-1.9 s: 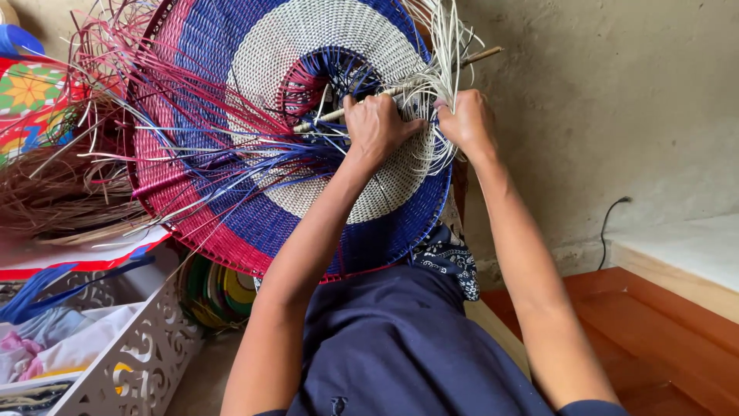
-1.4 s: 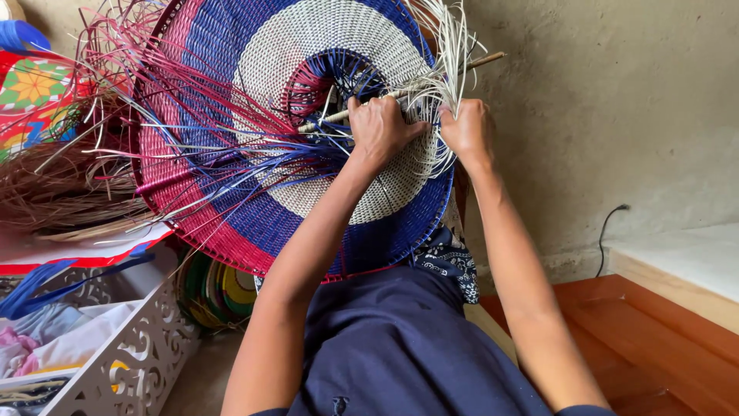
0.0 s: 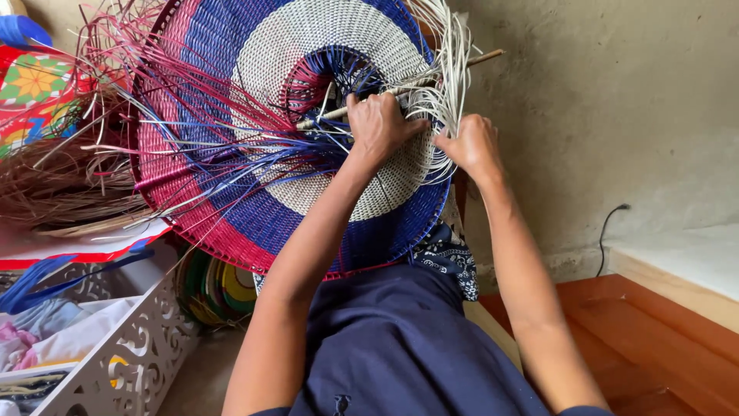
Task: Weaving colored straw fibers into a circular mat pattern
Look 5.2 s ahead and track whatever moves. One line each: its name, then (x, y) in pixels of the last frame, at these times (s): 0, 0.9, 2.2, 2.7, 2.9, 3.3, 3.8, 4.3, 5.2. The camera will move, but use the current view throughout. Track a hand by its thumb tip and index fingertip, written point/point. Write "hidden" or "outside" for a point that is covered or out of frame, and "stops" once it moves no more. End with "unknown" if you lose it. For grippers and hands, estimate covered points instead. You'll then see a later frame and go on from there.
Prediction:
bunch of white straw fibers: (451, 92) (456, 79) (455, 84) (451, 73) (460, 79) (456, 74) (461, 92) (456, 87) (447, 80)
right hand: (439, 133)/(453, 139) (442, 97)/(447, 100) (431, 116)/(441, 121) (432, 91)/(435, 89) (443, 103)/(448, 106) (434, 101)/(431, 100) (434, 121)/(443, 117) (441, 122)/(437, 120) (440, 103)/(445, 114)

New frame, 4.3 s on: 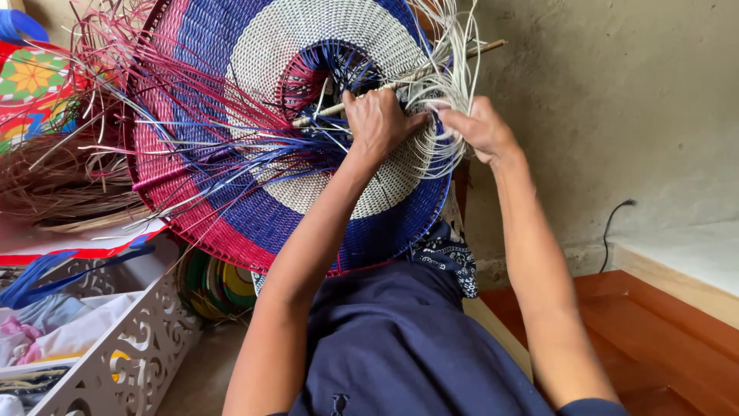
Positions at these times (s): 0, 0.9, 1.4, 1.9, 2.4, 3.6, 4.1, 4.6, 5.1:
bunch of white straw fibers: (457, 83) (449, 76) (455, 101) (465, 85) (455, 74) (464, 70) (464, 97) (466, 100) (449, 70)
right hand: (442, 119)/(438, 117) (442, 100)/(446, 111) (428, 147)/(431, 145) (443, 115)/(450, 127) (436, 104)/(443, 111) (444, 88)/(450, 92) (447, 136)/(453, 144) (448, 142)/(464, 147) (436, 94)/(441, 115)

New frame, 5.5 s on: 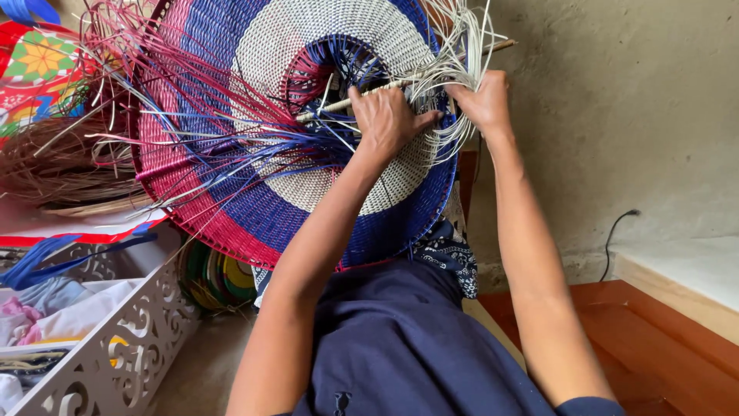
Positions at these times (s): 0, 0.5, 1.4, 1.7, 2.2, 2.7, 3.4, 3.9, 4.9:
round woven straw mat: (300, 105) (303, 105) (306, 103) (305, 105) (306, 106) (305, 105) (312, 111) (319, 110) (319, 110)
bunch of white straw fibers: (466, 66) (459, 80) (469, 71) (477, 79) (475, 91) (468, 89) (476, 75) (483, 62) (537, 54)
left hand: (444, 114)/(396, 117) (438, 114)/(394, 114) (437, 111)/(394, 119) (443, 114)/(394, 117) (440, 114)/(394, 117) (415, 119)/(390, 118) (425, 111)/(431, 74) (452, 75)/(467, 66) (498, 35)/outside
right hand: (447, 86)/(460, 95) (459, 110)/(460, 109) (456, 91)/(455, 82) (454, 107)/(456, 94) (450, 118)/(453, 122) (453, 120)/(453, 131) (458, 110)/(454, 100) (459, 116)/(460, 100) (503, 108)/(506, 100)

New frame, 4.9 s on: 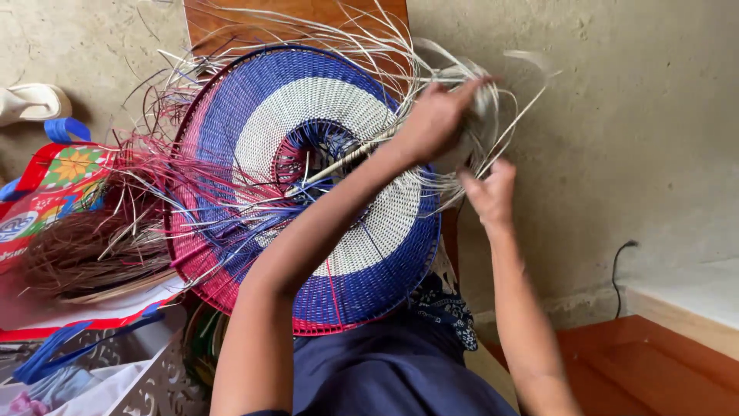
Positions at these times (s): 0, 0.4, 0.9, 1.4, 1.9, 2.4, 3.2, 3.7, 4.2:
bunch of white straw fibers: (482, 125) (506, 109) (555, 107) (462, 127) (427, 113) (472, 136) (468, 146) hidden hidden
left hand: (448, 113)/(482, 68) (486, 100)/(542, 36) (496, 47)/outside unknown
right hand: (464, 168)/(465, 161) (472, 148)/(478, 146) (474, 154)/(483, 149) (458, 204)/(465, 199) (456, 203)/(459, 197) (455, 189)/(477, 183) (452, 189)/(456, 171) unknown

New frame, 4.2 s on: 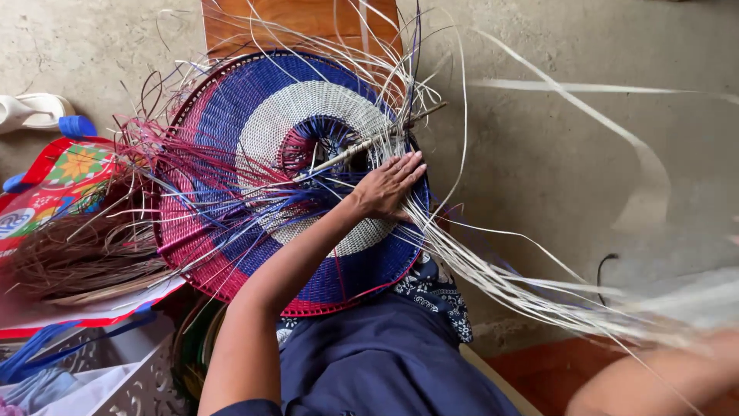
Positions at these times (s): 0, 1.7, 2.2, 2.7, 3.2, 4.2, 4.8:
round woven straw mat: (293, 183) (285, 176) (303, 179) (306, 176) (309, 169) (313, 165) (311, 161)
left hand: (413, 226)/(424, 164) (419, 226)/(425, 162) (371, 174)/(363, 174) (369, 172)/(363, 173) (378, 158)/(367, 161) (343, 161)/(338, 170) (344, 162)/(339, 170)

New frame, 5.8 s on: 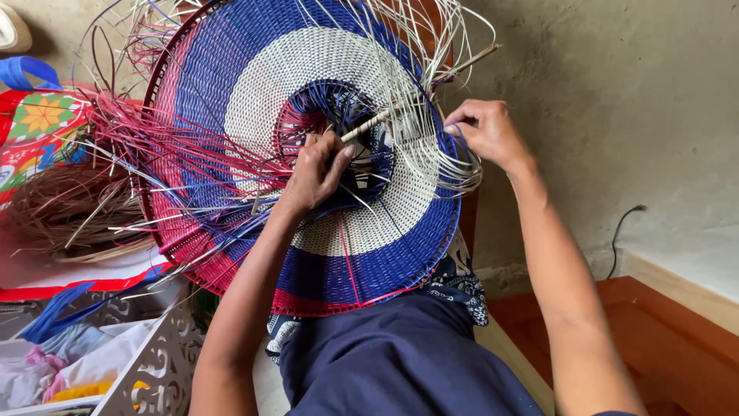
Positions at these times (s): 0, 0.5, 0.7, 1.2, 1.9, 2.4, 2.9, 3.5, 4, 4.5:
round woven straw mat: (303, 148) (303, 144) (302, 144) (319, 140) (319, 146) (325, 145) (337, 140) (330, 142) (327, 140) (323, 141)
blue straw strand: (461, 139) (468, 139) (470, 140) (477, 142) (520, 130) (461, 136) (456, 136) (457, 137) (457, 141) (491, 112)
left hand: (350, 152)/(342, 159) (350, 151)/(342, 159) (351, 152)/(343, 159) (381, 117)/(367, 108) (455, 133)/(454, 131) (455, 124)/(447, 126) (442, 136)/(463, 129) (439, 120)/(430, 119) (450, 133)/(447, 125) (468, 132)/(461, 121)
right hand: (447, 128)/(443, 122) (454, 126)/(457, 123) (452, 128)/(455, 124) (452, 129)/(455, 126) (559, 81)/(564, 79) (467, 143)/(460, 146) (457, 141)/(451, 127) (458, 147)/(455, 123) (460, 148)/(453, 141) (538, 99)/(525, 111)

